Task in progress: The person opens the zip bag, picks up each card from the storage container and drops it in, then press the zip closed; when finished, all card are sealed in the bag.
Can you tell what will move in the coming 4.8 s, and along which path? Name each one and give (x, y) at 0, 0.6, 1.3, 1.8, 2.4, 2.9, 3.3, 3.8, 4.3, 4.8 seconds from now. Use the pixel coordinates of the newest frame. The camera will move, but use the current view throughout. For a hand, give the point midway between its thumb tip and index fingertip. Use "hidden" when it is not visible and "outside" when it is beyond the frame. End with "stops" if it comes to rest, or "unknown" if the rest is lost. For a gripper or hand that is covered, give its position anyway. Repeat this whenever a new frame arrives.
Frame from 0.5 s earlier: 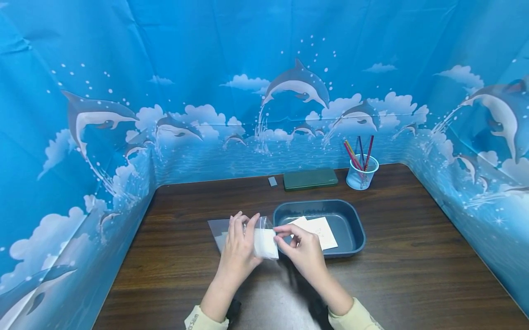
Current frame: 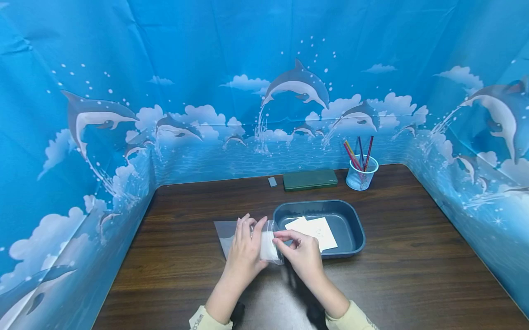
clear plastic zip bag: (248, 241) (241, 241) (234, 242) stops
left hand: (262, 240) (255, 239) (248, 240) stops
right hand: (268, 237) (289, 229) (306, 236) (305, 241) (306, 240) (306, 235) (306, 232) (305, 227) (304, 219) (303, 211)

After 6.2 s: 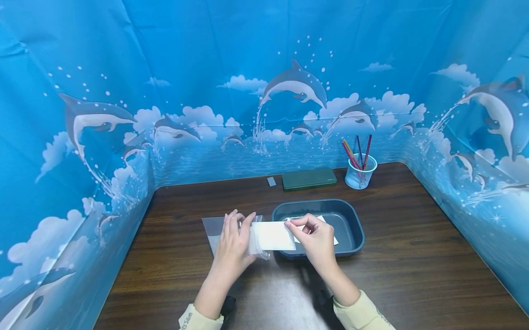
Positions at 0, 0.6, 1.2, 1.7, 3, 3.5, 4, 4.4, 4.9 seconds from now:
white paper card: (274, 236) (264, 240) (260, 241) (258, 243) hidden hidden hidden hidden hidden
right hand: (282, 224) (271, 228) (265, 230) (258, 236) (303, 229) (304, 232) (303, 236) (303, 235) (304, 228)

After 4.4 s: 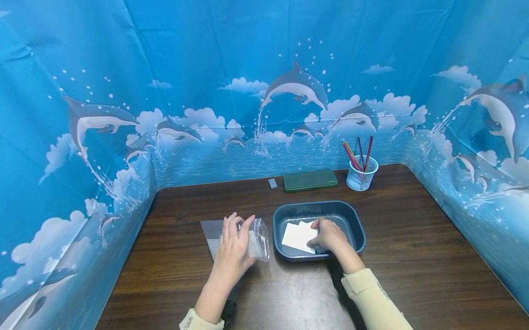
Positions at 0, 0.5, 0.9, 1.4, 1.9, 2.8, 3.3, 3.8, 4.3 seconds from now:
white paper card: (299, 237) (298, 235) (299, 234) (299, 230) (295, 224) (283, 233) (277, 238) (270, 243) (266, 247)
right hand: (304, 237) (305, 229) (301, 226) (301, 220) (298, 217) (291, 220) (283, 224) (273, 231) (268, 236)

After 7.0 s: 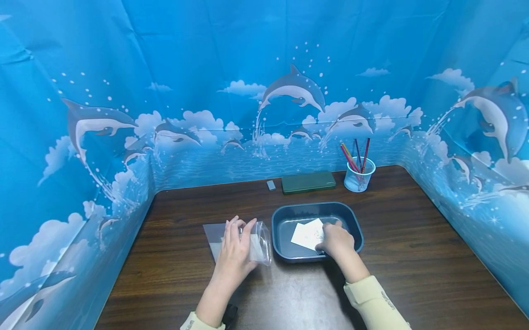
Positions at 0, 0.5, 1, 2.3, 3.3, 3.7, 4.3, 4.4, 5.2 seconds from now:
white paper card with handwriting: (312, 234) (308, 237) (309, 235) (307, 234) (303, 227) (297, 232) (287, 237) (286, 237) (275, 242)
right hand: (313, 239) (307, 240) (311, 242) (309, 231) (302, 220) (296, 220) (287, 224) (285, 224) (273, 229)

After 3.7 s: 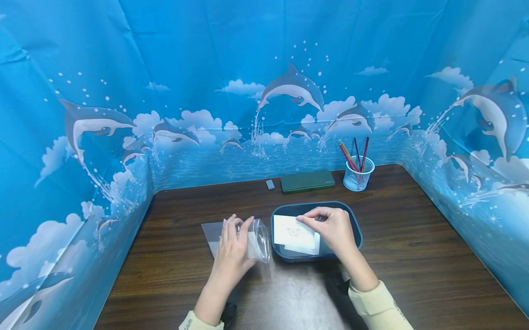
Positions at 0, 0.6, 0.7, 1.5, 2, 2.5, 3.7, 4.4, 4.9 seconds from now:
white paper card with handwriting: (295, 232) (286, 237) (285, 237) (273, 242) (270, 245) (268, 246) (260, 245) (257, 246) hidden
right hand: (295, 219) (286, 224) (284, 224) (271, 229) (269, 232) (267, 233) (263, 234) (260, 244) (289, 235)

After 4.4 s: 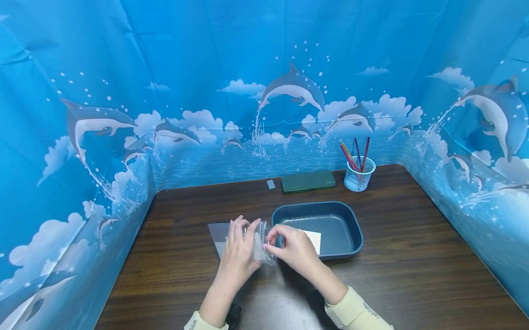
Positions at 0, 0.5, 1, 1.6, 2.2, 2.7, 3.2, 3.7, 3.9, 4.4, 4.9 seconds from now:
white paper card with handwriting: (312, 241) (312, 241) (300, 242) (298, 241) (300, 243) (301, 236) (295, 231) (281, 231) (276, 234) (276, 237) (266, 241)
right hand: (260, 243) (290, 234) (304, 239) (304, 241) (305, 233) (304, 218) (302, 215) (296, 219) (293, 224) (287, 228) (278, 231)

